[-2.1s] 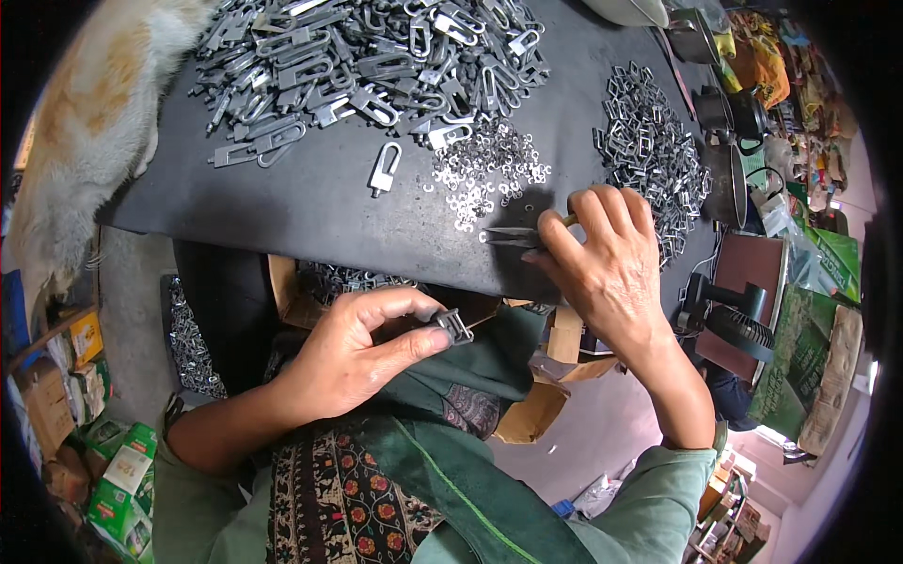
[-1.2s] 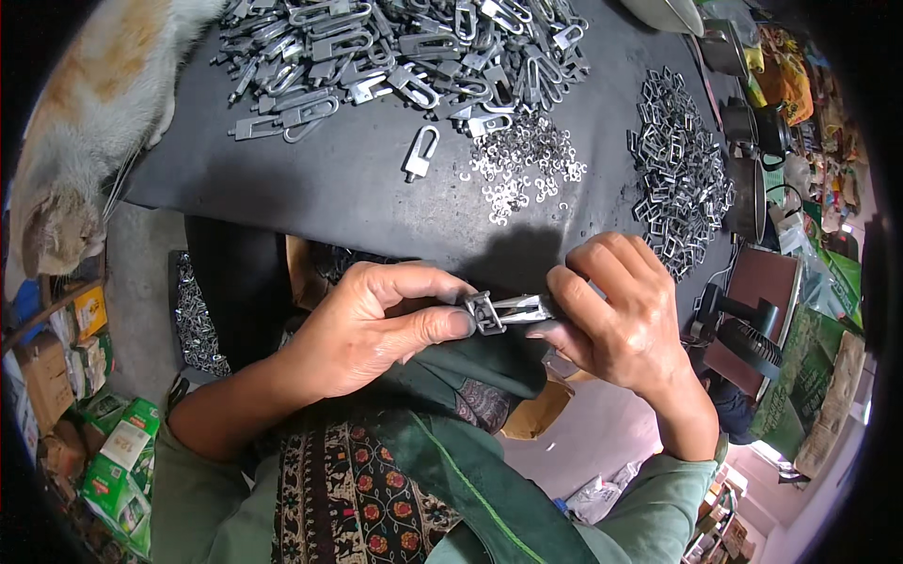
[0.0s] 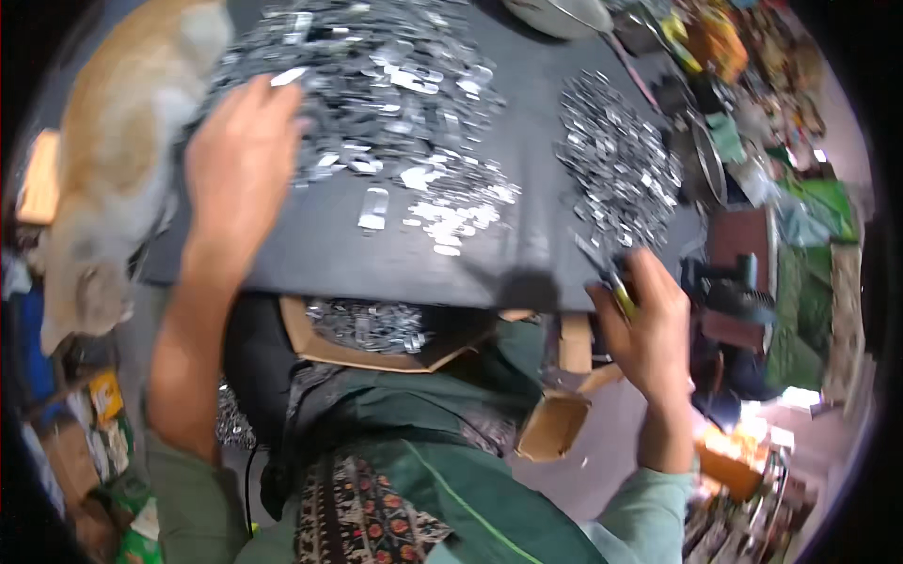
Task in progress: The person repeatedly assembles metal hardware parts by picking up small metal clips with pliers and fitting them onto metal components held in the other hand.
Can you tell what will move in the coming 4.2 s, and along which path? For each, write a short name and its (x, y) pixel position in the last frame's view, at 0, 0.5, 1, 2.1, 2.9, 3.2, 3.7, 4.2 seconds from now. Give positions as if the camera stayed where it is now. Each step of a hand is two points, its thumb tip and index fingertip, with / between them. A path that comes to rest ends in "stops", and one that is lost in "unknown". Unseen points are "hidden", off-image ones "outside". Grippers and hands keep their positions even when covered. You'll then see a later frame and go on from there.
yellow-handled needle-nose pliers: (607, 274) (593, 206) (573, 234) (509, 328) (502, 327) (499, 264) (535, 258) (559, 257)
slotted metal hasp plate: hidden (271, 189) (423, 328) (459, 334) (417, 361) (420, 368) (435, 365) (433, 365)
rectangular metal loop: hidden hidden hidden (492, 333) (451, 367) (452, 371) (462, 370) (460, 370)
left hand: (295, 123)/(291, 93) (245, 175)/(301, 157) (438, 328)/(425, 318) (456, 328)/(455, 327) (434, 371)/(447, 363) (433, 384)/(451, 366) (454, 376)/(460, 372) (451, 377)/(452, 377)
right hand: (598, 291)/(623, 277) (589, 219)/(611, 232) (568, 246)/(582, 249) (503, 349)/(513, 334) (493, 351)/(501, 301) (500, 296)/(510, 240) (540, 279)/(553, 256) (560, 278)/(576, 251)

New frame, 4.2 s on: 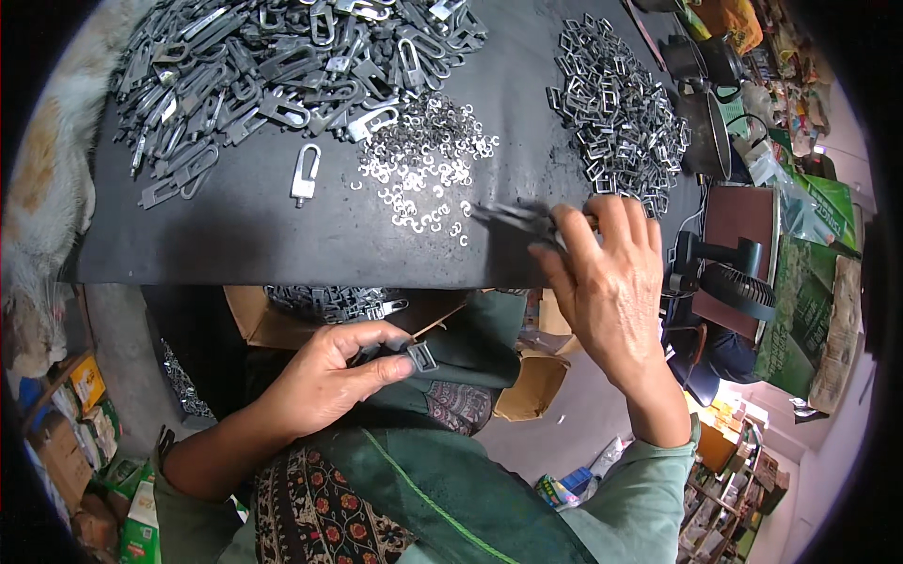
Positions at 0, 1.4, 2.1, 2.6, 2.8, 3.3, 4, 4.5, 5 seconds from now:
yellow-handled needle-nose pliers: (543, 226) (487, 305) (637, 257) (567, 299) (510, 307) (521, 329) (492, 338) (526, 228) (517, 256)
slotted metal hasp plate: (389, 352) (389, 315) hidden hidden hidden hidden hidden hidden hidden
rectangular metal loop: (420, 358) (424, 322) hidden hidden hidden hidden hidden hidden hidden
small metal C-clip: (477, 207) (426, 321) hidden hidden hidden hidden hidden hidden hidden
slotted metal hasp plate: hidden hidden (321, 325) (411, 336) (429, 331) (425, 338) (440, 357) (390, 364) (385, 341)
rectangular metal loop: hidden hidden hidden (538, 297) (468, 321) (485, 333) (465, 356) (423, 363) (415, 343)
small metal C-clip: hidden hidden hidden hidden hidden hidden hidden (464, 240) (455, 256)
left hand: (409, 368)/(412, 364) (402, 333)/(414, 316) (315, 336)/(319, 285) (407, 344)/(423, 336) (423, 337)/(435, 333) (427, 347)/(437, 338) (434, 385)/(441, 365) (399, 376)/(421, 356) (398, 359)/(401, 335)
right hand: (542, 251)/(566, 221) (489, 329)/(499, 270) (624, 258)/(638, 274) (532, 306)/(542, 311) (463, 328)/(470, 317) (464, 346)/(473, 336) (459, 380)/(462, 364) (529, 256)/(547, 220) (524, 279)/(545, 239)

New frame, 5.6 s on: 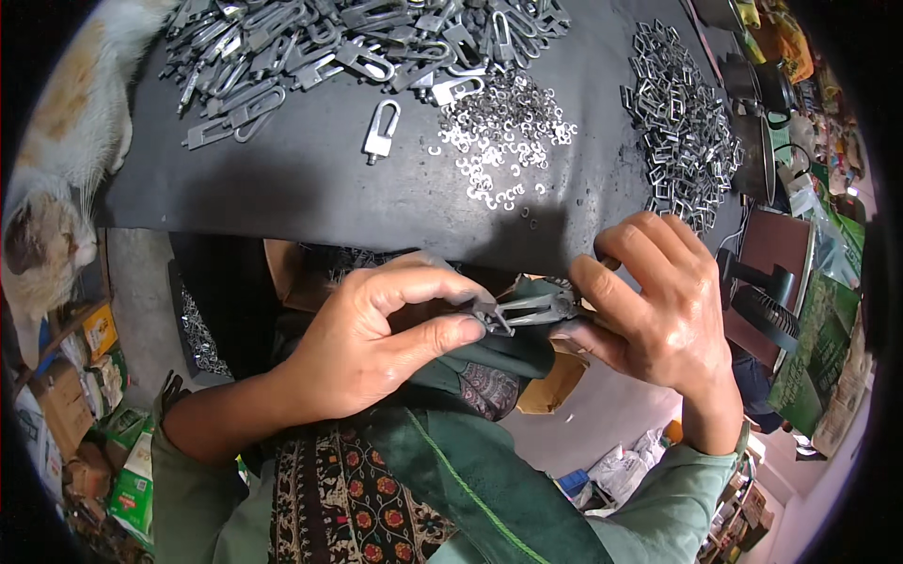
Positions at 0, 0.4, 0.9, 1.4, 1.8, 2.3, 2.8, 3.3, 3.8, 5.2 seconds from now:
yellow-handled needle-nose pliers: (556, 306) (544, 310) (510, 304) (621, 296) (657, 231) (663, 253) (653, 238) (580, 293) (536, 320) (581, 191)
slotted metal hasp plate: (463, 310) (449, 308) (410, 293) hidden hidden hidden hidden hidden hidden hidden
rectangular metal loop: (494, 319) (482, 314) (439, 291) hidden hidden hidden hidden hidden hidden hidden
slotted metal hasp plate: hidden hidden hidden hidden hidden (305, 145) (177, 105) (466, 296) (477, 321) (454, 307)
rectangular metal loop: hidden hidden hidden hidden hidden hidden hidden (527, 296) (506, 326) (488, 317)
left hand: (476, 328)/(483, 307) (468, 325)/(476, 307) (338, 120)/(338, 58) (352, 27)/outside (315, 12)/outside (309, 109)/(341, 96) (147, 106)/(207, 78) (460, 304)/(478, 292) (479, 334)/(483, 321) (455, 326)/(471, 303)
right hand: (567, 329)/(587, 277) (550, 331)/(569, 284) (508, 332)/(529, 297) (606, 299)/(632, 293) (650, 241)/(666, 240) (661, 268)/(669, 249) (664, 254)/(672, 247) (524, 304)/(534, 296) (511, 338)/(537, 322) (603, 206)/(598, 165)

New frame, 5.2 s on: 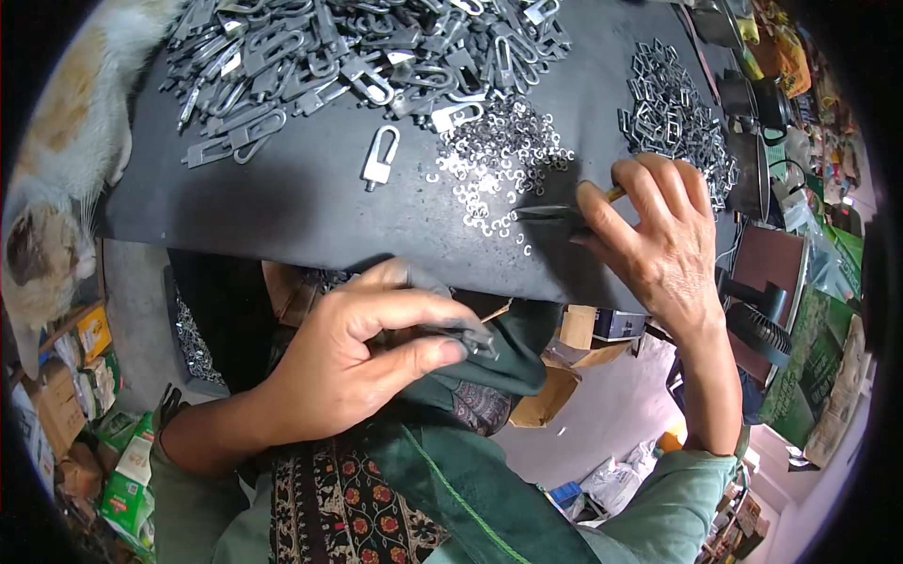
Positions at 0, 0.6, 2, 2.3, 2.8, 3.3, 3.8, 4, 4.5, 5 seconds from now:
yellow-handled needle-nose pliers: (576, 217) (552, 314) (673, 274) (587, 331) (525, 354) (582, 268) (576, 274) (548, 333) stops
slotted metal hasp plate: (449, 333) (454, 315) hidden hidden hidden hidden hidden hidden hidden hidden
rectangular metal loop: (481, 343) (488, 324) hidden hidden hidden hidden hidden hidden hidden hidden
small metal C-clip: (514, 216) (489, 322) hidden hidden hidden hidden hidden hidden hidden hidden
slotted metal hasp plate: hidden hidden (433, 352) (495, 330) (471, 354) (441, 345) (439, 341) (442, 328) (450, 323) (451, 335)
rectangular metal loop: hidden hidden hidden (544, 323) (498, 360) (472, 340) (472, 342) (474, 335) (482, 334) (483, 343)
small metal C-clip: hidden hidden hidden (527, 247) (527, 247) (524, 248) (519, 260) (481, 335) (484, 333) hidden
left hand: (449, 351)/(466, 329) (469, 341)/(479, 318) (428, 347)/(444, 348) (494, 334)/(501, 321) (481, 363)/(479, 361) (441, 354)/(467, 334) (451, 359)/(459, 336) (459, 347)/(464, 338) (462, 347)/(473, 329) (467, 358)/(472, 338)
right hand: (597, 231)/(593, 192) (552, 337)/(569, 280) (667, 276)/(673, 289) (538, 338)/(550, 325) (511, 361)/(526, 342) (577, 302)/(598, 255) (579, 302)/(599, 260) (550, 350)/(572, 300) (539, 350)/(560, 299) (535, 353)/(557, 305)

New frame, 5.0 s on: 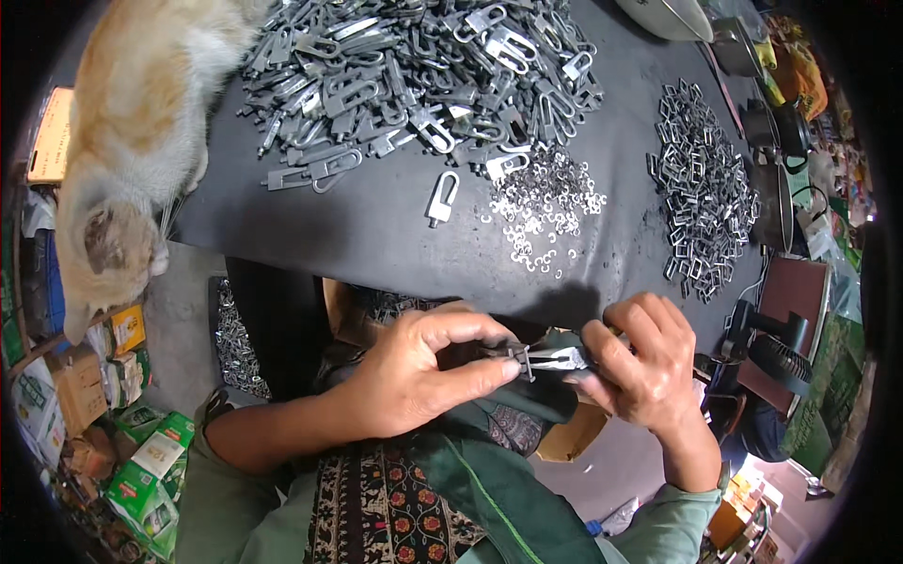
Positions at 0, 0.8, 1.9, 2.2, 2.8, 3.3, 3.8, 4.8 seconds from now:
yellow-handled needle-nose pliers: (576, 358) (650, 337) (579, 356) (549, 384) (607, 297) (590, 327) (582, 361) (691, 293)
slotted metal hasp plate: hidden (444, 75) (515, 354) (512, 362) (469, 351) (480, 352) (499, 356) hidden
rectangular metal loop: hidden hidden (555, 349) (539, 360) (497, 358) (510, 357) (526, 364) hidden
small metal C-clip: hidden hidden (560, 273) (560, 273) (559, 272) (540, 317) (529, 362) hidden
left hand: (509, 374)/(514, 358) (455, 81)/(438, 53) (518, 362)/(533, 359) (513, 373)/(521, 363) (477, 364)/(497, 355) (489, 370)/(500, 354) (507, 371)/(521, 358) (412, 340)/(422, 305)
right hand: (568, 375)/(590, 332) (635, 334)/(656, 327) (550, 363)/(565, 355) (543, 374)/(557, 361) (604, 326)/(623, 283) (595, 353)/(617, 309) (582, 378)/(601, 333) (684, 305)/(695, 311)

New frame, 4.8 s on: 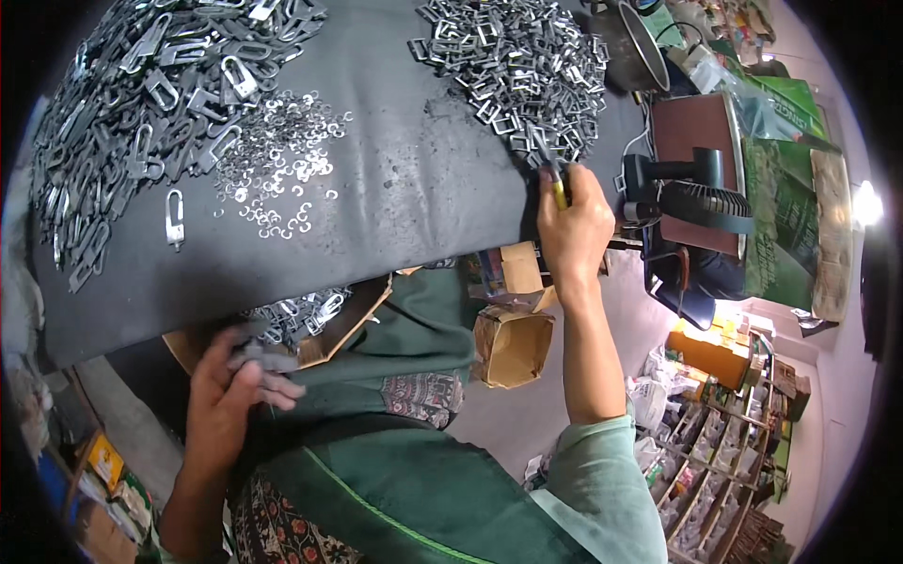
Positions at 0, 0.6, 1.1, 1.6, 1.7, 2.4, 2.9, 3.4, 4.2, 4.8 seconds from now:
yellow-handled needle-nose pliers: (552, 169) (429, 289) (365, 313) (402, 212) (402, 215) (399, 217) (397, 225) (378, 307) (373, 320) (535, 123)
slotted metal hasp plate: (261, 355) (345, 329) (320, 344) (303, 376) (310, 377) (313, 374) (283, 353) (285, 342) hidden hidden
rectangular metal loop: hidden (380, 305) (343, 328) (334, 377) (340, 375) (341, 372) (310, 350) (312, 336) hidden hidden
small metal C-clip: hidden hidden hidden (340, 204) (340, 204) (340, 212) (334, 228) (318, 333) hidden hidden
left hand: (248, 359)/(251, 318) (339, 332)/(349, 314) (321, 356)/(330, 321) (322, 383)/(329, 360) (328, 387)/(333, 365) (328, 386)/(330, 363) (296, 361)/(302, 334) (297, 351)/(312, 331) (160, 203)/(129, 145) (124, 166)/(121, 138)
right hand: (549, 185)/(565, 187) (386, 316)/(395, 302) (351, 351)/(350, 312) (418, 242)/(420, 194) (419, 241)/(422, 194) (410, 242)/(419, 207) (416, 251)/(419, 203) (394, 343)/(389, 266) (385, 344)/(382, 301) (528, 140)/(548, 153)

